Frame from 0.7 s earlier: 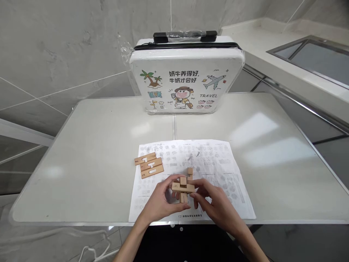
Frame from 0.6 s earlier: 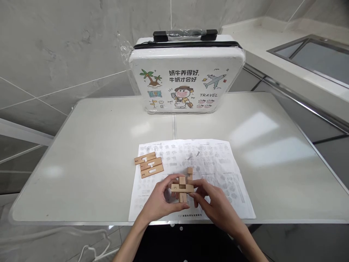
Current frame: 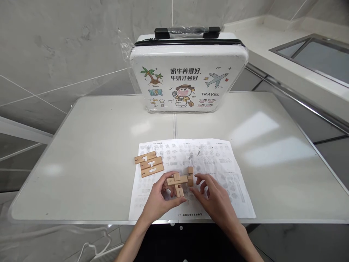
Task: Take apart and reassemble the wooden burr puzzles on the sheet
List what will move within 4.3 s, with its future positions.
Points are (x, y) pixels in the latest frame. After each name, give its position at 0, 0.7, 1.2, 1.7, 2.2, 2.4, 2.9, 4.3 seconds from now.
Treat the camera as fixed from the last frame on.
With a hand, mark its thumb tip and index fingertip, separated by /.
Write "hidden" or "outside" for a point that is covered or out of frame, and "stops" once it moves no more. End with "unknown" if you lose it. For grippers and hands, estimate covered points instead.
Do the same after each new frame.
wooden cross-shaped burr puzzle: (177, 183) (180, 195) (189, 204) (186, 202) (214, 167) (225, 151) (224, 146) (226, 147)
notched wooden block piece: (190, 176) (191, 205) (190, 212) hidden hidden hidden hidden hidden
left hand: (188, 199)/(178, 175) (188, 215)/(182, 182) (196, 231)/(194, 193) (193, 222)/(191, 188) (184, 195)/(182, 180) (182, 192)/(182, 184) (181, 190)/(182, 186) (155, 175)/(146, 157)
right hand: (192, 187)/(193, 179) (195, 210)/(194, 196) (195, 209)/(195, 197) (193, 198)/(191, 208) (220, 168)/(217, 177) (230, 152)/(231, 161) (230, 146)/(231, 155) (219, 185)/(218, 191)

